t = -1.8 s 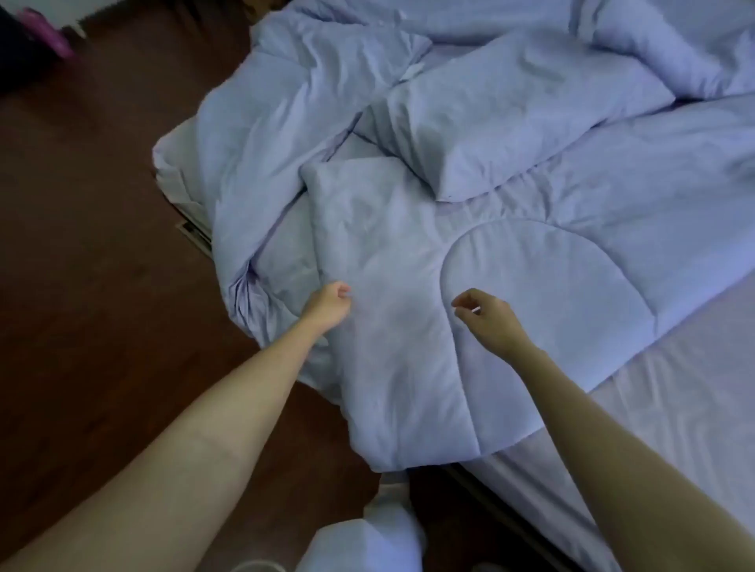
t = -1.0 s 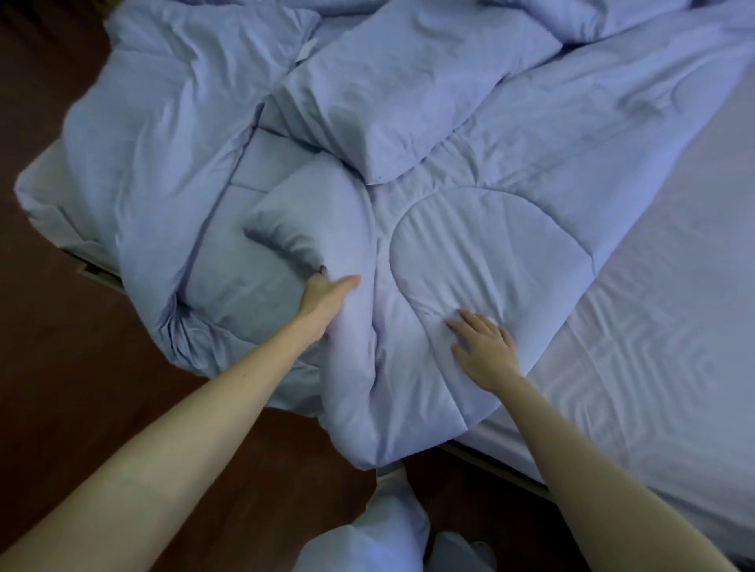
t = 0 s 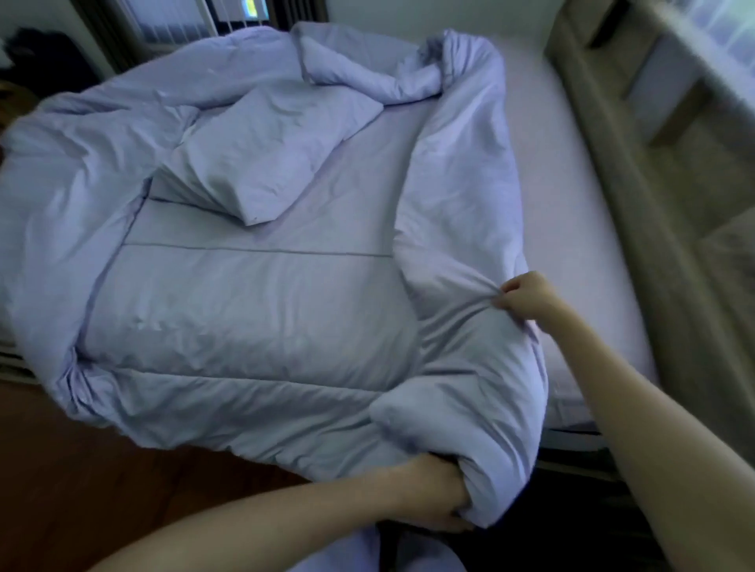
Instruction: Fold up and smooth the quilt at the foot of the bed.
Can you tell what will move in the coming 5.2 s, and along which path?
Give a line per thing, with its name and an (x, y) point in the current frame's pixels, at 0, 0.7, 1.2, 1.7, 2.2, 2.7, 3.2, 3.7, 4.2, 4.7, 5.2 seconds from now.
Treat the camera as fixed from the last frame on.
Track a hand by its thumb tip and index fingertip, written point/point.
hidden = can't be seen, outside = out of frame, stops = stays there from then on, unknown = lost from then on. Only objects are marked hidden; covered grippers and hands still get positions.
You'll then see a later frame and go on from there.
lavender quilt: (283, 248) (402, 207) (442, 209) (451, 209) (445, 219) (341, 199) (341, 199) (341, 199) (341, 199) (341, 199) (212, 233)
left hand: (461, 502)/(449, 495) (459, 320)/(466, 305) (486, 335)/(485, 294) (488, 337)/(490, 292) (486, 335)/(489, 291) (454, 282)/(453, 275) (159, 263)/(172, 255) outside outside (24, 260)/(44, 251) (60, 216)/(67, 203)
right hand: (496, 304)/(495, 302) (670, 390)/(661, 388) (614, 336)/(632, 319) (629, 359)/(633, 348) (644, 411)/(661, 408) (535, 279)/(527, 266) (218, 196)/(198, 188) (60, 210)/(45, 208) (40, 173)/(25, 170) (105, 237)/(100, 238) (7, 277)/(38, 255)

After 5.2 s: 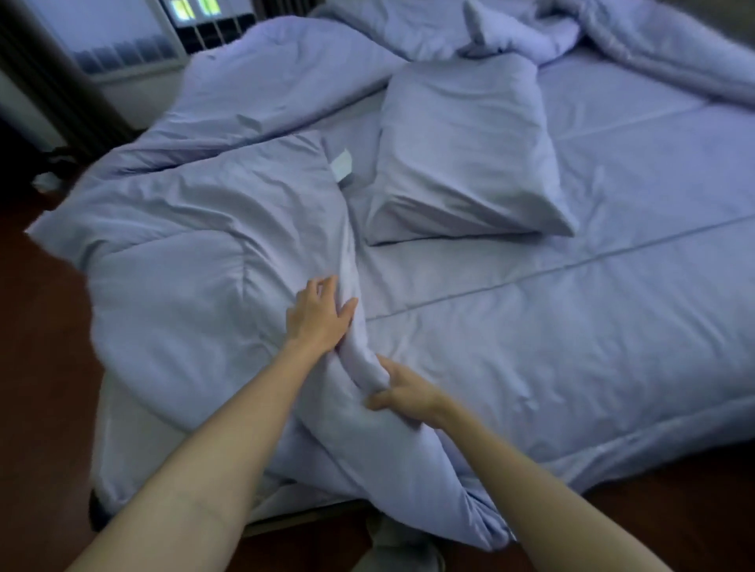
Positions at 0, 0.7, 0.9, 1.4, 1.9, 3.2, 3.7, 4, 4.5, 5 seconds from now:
lavender quilt: (436, 265) (418, 302) (412, 331) (340, 412) (322, 448) (323, 292) (331, 292) (309, 297) (356, 207) (356, 207)
left hand: (354, 301)/(335, 280) (78, 396)/(84, 366) outside outside outside (70, 556)/(86, 544) (94, 544)/(100, 538) (36, 563)/(32, 570) outside outside
right hand: (370, 410)/(355, 363) outside outside outside outside (145, 525)/(159, 482) (149, 520)/(162, 480) (147, 529)/(167, 487) outside outside

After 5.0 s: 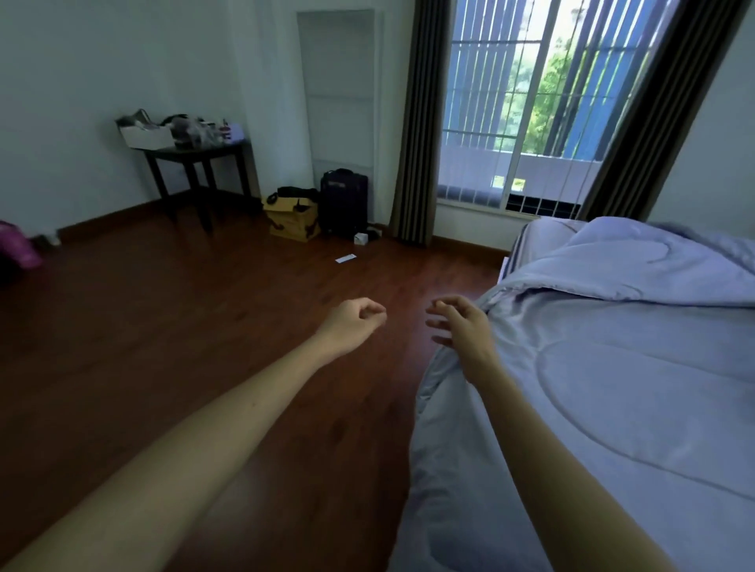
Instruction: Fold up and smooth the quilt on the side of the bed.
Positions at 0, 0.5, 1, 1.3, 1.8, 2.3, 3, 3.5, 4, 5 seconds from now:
lavender quilt: (637, 389) (637, 389) (637, 389) (637, 389) (637, 389) (637, 389) (734, 413) (727, 394) (671, 325) (647, 310)
left hand: (384, 315)/(388, 314) (386, 253)/(397, 253) (429, 173)/(438, 172) (449, 171)/(456, 170) (517, 187)/(521, 188) (572, 221)/(575, 228) (593, 279)/(603, 288) (619, 241)/(632, 240) (533, 191)/(536, 187) (469, 215)/(470, 218)
right hand: (440, 307)/(432, 306) (424, 254)/(417, 249) (461, 182)/(455, 179) (478, 178)/(473, 177) (550, 208)/(545, 204) (589, 277)/(585, 273) (540, 246)/(545, 249) (511, 240)/(521, 252) (478, 233)/(484, 238) (460, 245)/(460, 252)

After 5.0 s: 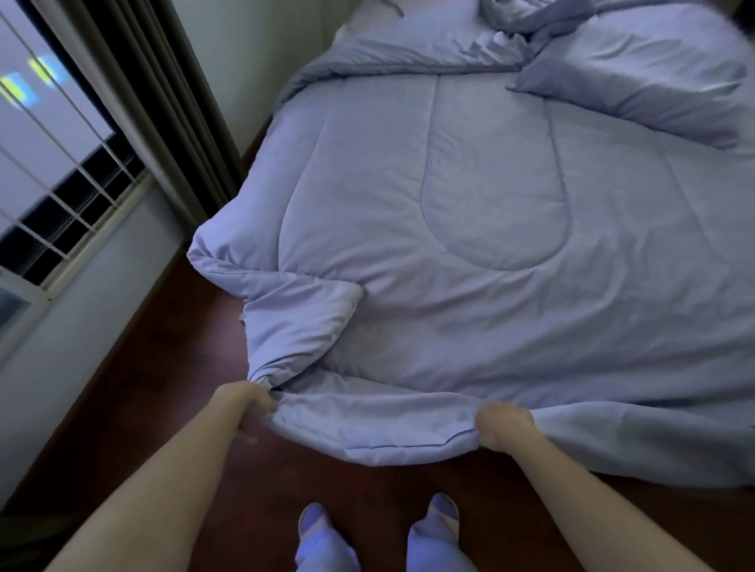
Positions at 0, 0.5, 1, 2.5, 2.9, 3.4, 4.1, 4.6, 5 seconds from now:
lavender quilt: (507, 177) (504, 145) (504, 145) (504, 145) (504, 145) (504, 145) (504, 145) (488, 148) (472, 137)
left hand: (283, 401)/(262, 398) (270, 306)/(275, 306) (197, 145)/(208, 141) outside outside (344, 33)/(351, 41) (384, 45)/(390, 56) (391, 49)/(412, 50) (432, 7)/(447, 7)
right hand: (482, 430)/(482, 427) (356, 324)/(333, 324) (265, 142)/(247, 139) outside outside (378, 15)/(377, 9) (369, 63)/(365, 62) (344, 25)/(362, 42) (309, 23)/(317, 27)

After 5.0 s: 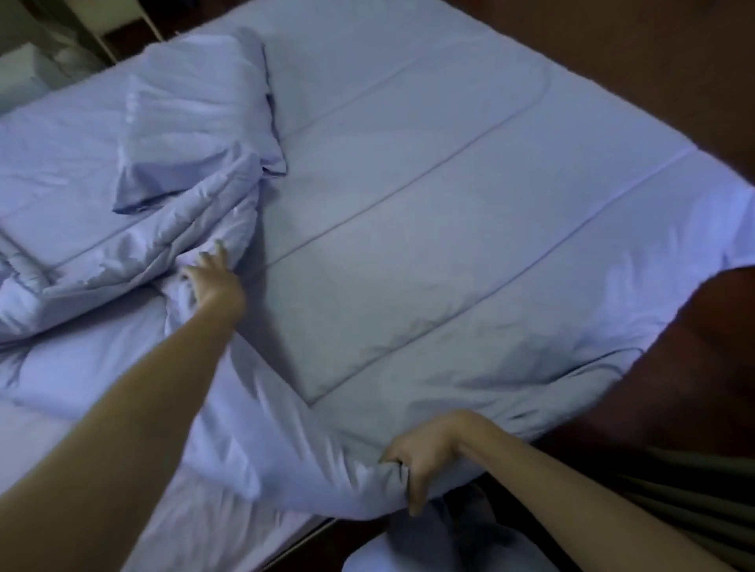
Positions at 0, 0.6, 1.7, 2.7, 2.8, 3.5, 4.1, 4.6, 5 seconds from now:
lavender quilt: (354, 200) (286, 240) (289, 246) (87, 348) (89, 359) (144, 337) (162, 350) stops
left hand: (224, 275)/(219, 247) outside (186, 475)/(202, 444) outside outside outside outside outside outside
right hand: (417, 500)/(396, 490) (379, 481)/(353, 450) (306, 472)/(307, 445) (42, 571)/(54, 550) outside/(23, 554) outside outside outside (52, 497)/(60, 464)

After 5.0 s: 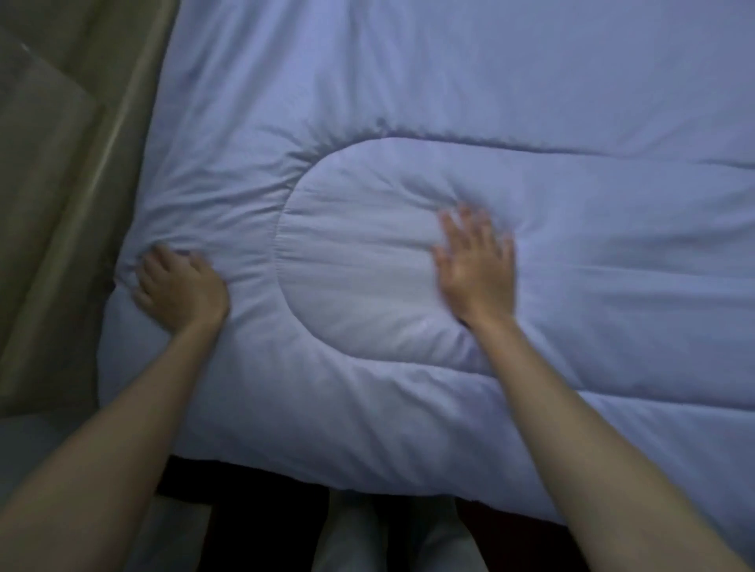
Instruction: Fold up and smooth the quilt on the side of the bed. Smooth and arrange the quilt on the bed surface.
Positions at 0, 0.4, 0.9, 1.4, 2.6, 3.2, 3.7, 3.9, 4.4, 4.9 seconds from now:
left hand: (192, 257)/(159, 252) (499, 358)/(503, 315) (221, 321)/(175, 312) (479, 338)/(469, 326) outside outside outside outside (670, 306)/(624, 274) outside
right hand: (436, 249)/(445, 217) (733, 362)/outside (384, 381)/(374, 343) (722, 363)/(688, 353) outside outside outside outside outside outside

